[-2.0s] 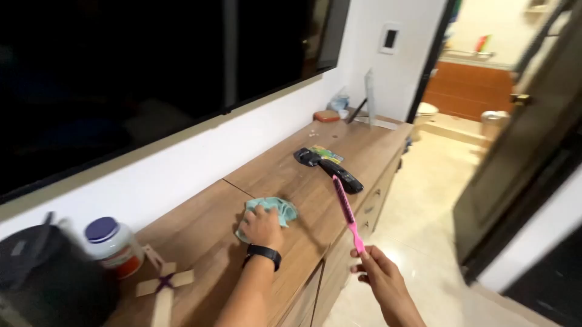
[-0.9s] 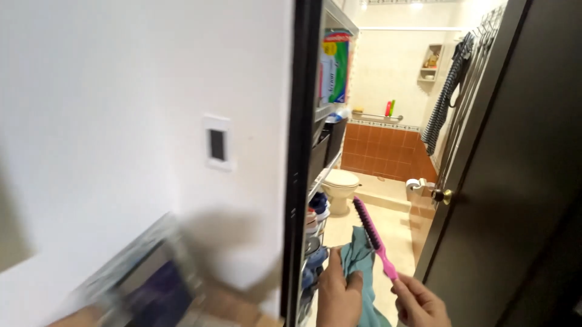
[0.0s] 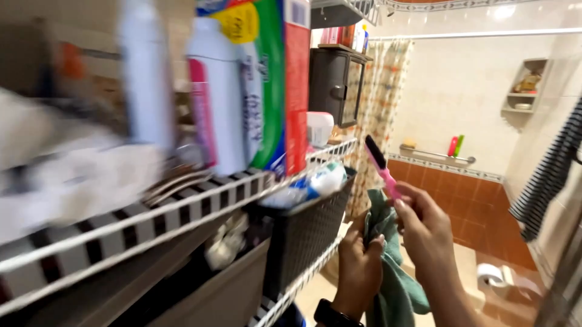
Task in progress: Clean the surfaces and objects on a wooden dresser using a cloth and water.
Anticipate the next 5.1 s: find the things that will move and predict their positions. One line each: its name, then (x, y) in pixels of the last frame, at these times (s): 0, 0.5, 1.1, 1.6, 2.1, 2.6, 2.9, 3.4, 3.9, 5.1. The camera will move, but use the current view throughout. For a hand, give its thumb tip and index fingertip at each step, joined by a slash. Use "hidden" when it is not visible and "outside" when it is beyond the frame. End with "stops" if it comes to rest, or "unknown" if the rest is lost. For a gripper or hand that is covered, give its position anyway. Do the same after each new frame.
teal cleaning cloth: (391, 263) (398, 181) (345, 168) (322, 255) (341, 276) (366, 284) (361, 279) (369, 274) (389, 247) (407, 229)
pink hairbrush: (382, 169) (337, 129) (190, 151) stops
chrome faucet lever handle: hidden hidden (298, 135) (298, 135) (327, 181) (361, 183) (370, 175) stops
left hand: (383, 236)/(384, 211) (389, 156)/(381, 149) (330, 159)/(330, 157) (296, 252)/(299, 253) (322, 271)/(324, 273) (348, 262)/(346, 262) (346, 252)/(344, 254) (371, 266)/(372, 271) (395, 241)/(372, 240) (386, 221)/(382, 216)
right hand: (400, 203)/(396, 188) (364, 114)/(349, 116) (338, 154)/(330, 149) (307, 243)/(302, 248) (310, 222)/(296, 215) (350, 216)/(345, 219) (352, 265)/(348, 268) (353, 251)/(352, 254) (372, 239)/(371, 247) (377, 252)/(369, 255)

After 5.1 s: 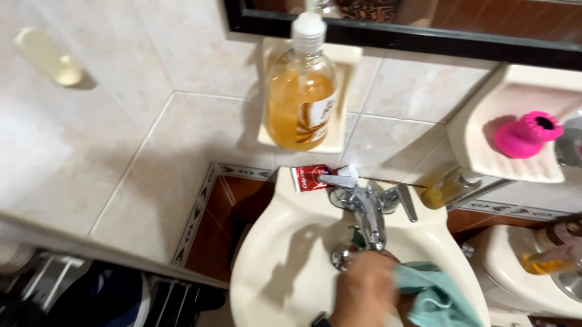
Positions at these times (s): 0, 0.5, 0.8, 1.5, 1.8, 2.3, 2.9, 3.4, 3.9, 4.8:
teal cleaning cloth: (432, 292) (401, 298) (400, 307) (396, 302) (400, 307) (379, 250) (391, 203) (325, 240) outside outside
chrome faucet lever handle: (406, 202) (406, 202) (406, 202) (378, 215) (389, 214) (315, 172) (383, 141) (383, 141) hidden hidden
left hand: (389, 275)/(390, 265) (348, 265)/(358, 263) (344, 265)/(351, 270) (372, 215)/(382, 204) (396, 228)/(391, 210) (324, 188)/(314, 172) (358, 204)/(353, 209) (295, 277)/(282, 260) outside unknown
right hand: (376, 262)/(363, 256) (349, 297)/(341, 290) (353, 275)/(348, 268) (359, 291)/(354, 295) (366, 291)/(360, 296) (337, 208)/(336, 229) (348, 168)/(346, 182) (255, 254)/(241, 253) outside outside

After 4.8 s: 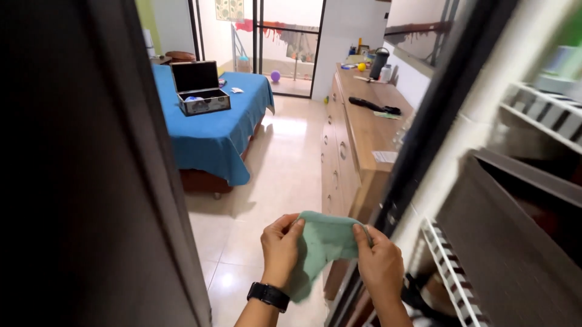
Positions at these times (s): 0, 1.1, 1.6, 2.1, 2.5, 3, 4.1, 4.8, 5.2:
teal cleaning cloth: (320, 245) (379, 158) (386, 154) (408, 179) (399, 207) (415, 208) (384, 173) (394, 174) (401, 193)
bunch of small white buttons: hidden (429, 124) (429, 124) (429, 124) (429, 124) (429, 124) (451, 161) (452, 181) (452, 181)
colorful lottery ticket: (387, 115) (387, 115) (387, 115) (387, 115) (387, 115) (387, 115) (387, 115) (411, 126) (414, 136)
crumpled black bundle: (391, 110) (391, 110) (391, 110) (391, 110) (391, 110) (391, 110) (391, 110) (396, 123) (398, 131)
left hand: (301, 221)/(302, 218) (366, 159)/(375, 150) (367, 160)/(383, 149) (390, 179)/(409, 172) (408, 177)/(423, 183) (427, 171)/(440, 167) (450, 173)/(462, 181) (406, 157)/(419, 153) (413, 149)/(429, 142)
right hand: (356, 224)/(359, 229) (380, 166)/(395, 156) (388, 168)/(400, 156) (416, 184)/(429, 191) (440, 190)/(457, 192) (459, 189)/(479, 193) (399, 172)/(410, 172) (426, 153)/(445, 158) (447, 178)/(470, 189)

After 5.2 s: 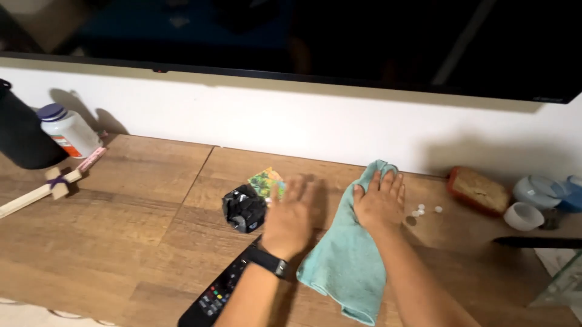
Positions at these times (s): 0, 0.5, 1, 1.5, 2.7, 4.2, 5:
teal cleaning cloth: (350, 254) (367, 264) (428, 294) (355, 286) outside (444, 283) (477, 274)
glass photo frame: (566, 283) (566, 283) (566, 283) (566, 283) outside (351, 158) (360, 147)
left hand: (311, 209)/(310, 180) (350, 247)/(338, 213) (360, 253)/(347, 218) (371, 260)/(362, 224) (572, 231)/(576, 238) (313, 178)/(314, 165) (321, 158)/(328, 150)
right hand: (357, 186)/(379, 171) (353, 198)/(368, 174) (423, 300)/(440, 263) (337, 319)/(353, 278) outside (454, 238)/(478, 218) (455, 218)/(462, 198)

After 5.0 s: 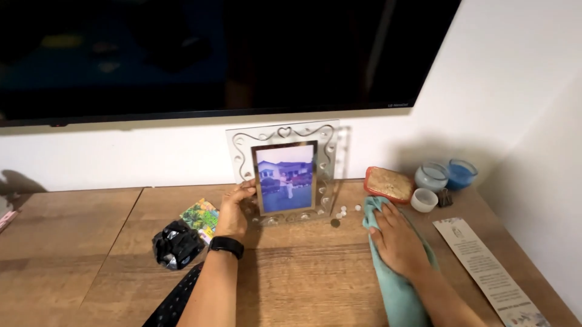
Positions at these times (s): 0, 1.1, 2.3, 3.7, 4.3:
teal cleaning cloth: (396, 277) (406, 270) (404, 264) (424, 270) (424, 270)
tan pouch with red trim: (389, 184) (398, 177) (399, 189) (374, 196) (374, 196)
left hand: (251, 190)/(258, 181) (391, 189)/(402, 164) (381, 195)/(387, 182) (336, 231)/(341, 232) (334, 228)/(333, 224)
right hand: (373, 229)/(377, 211) (386, 227)/(386, 214) (390, 208)/(395, 188) (370, 214)/(361, 207) (356, 219)/(349, 215)

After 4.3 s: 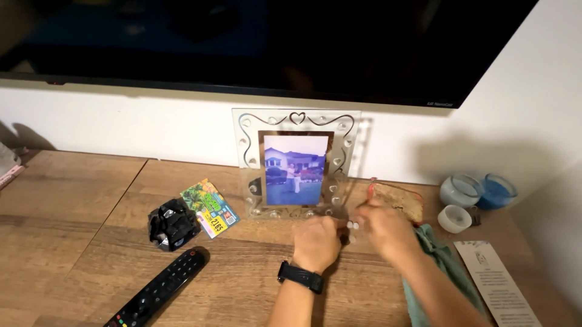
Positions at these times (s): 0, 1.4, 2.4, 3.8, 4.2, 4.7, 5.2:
small white plastic cup: (454, 218) (454, 218) (473, 222) (393, 283) (357, 312) (220, 303) outside
bunch of small white buttons: (352, 224) (387, 228) (512, 234) (397, 293) (358, 320) outside outside
left hand: (341, 230)/(341, 226) (356, 242)/(355, 240) (469, 236)/(463, 211) (396, 304)/(383, 263) outside/(342, 287) outside/(218, 280) outside
right hand: (367, 224)/(361, 219) (393, 222)/(383, 221) (514, 219)/(496, 214) outside/(425, 325) outside/(416, 324) (233, 316)/(226, 291) outside

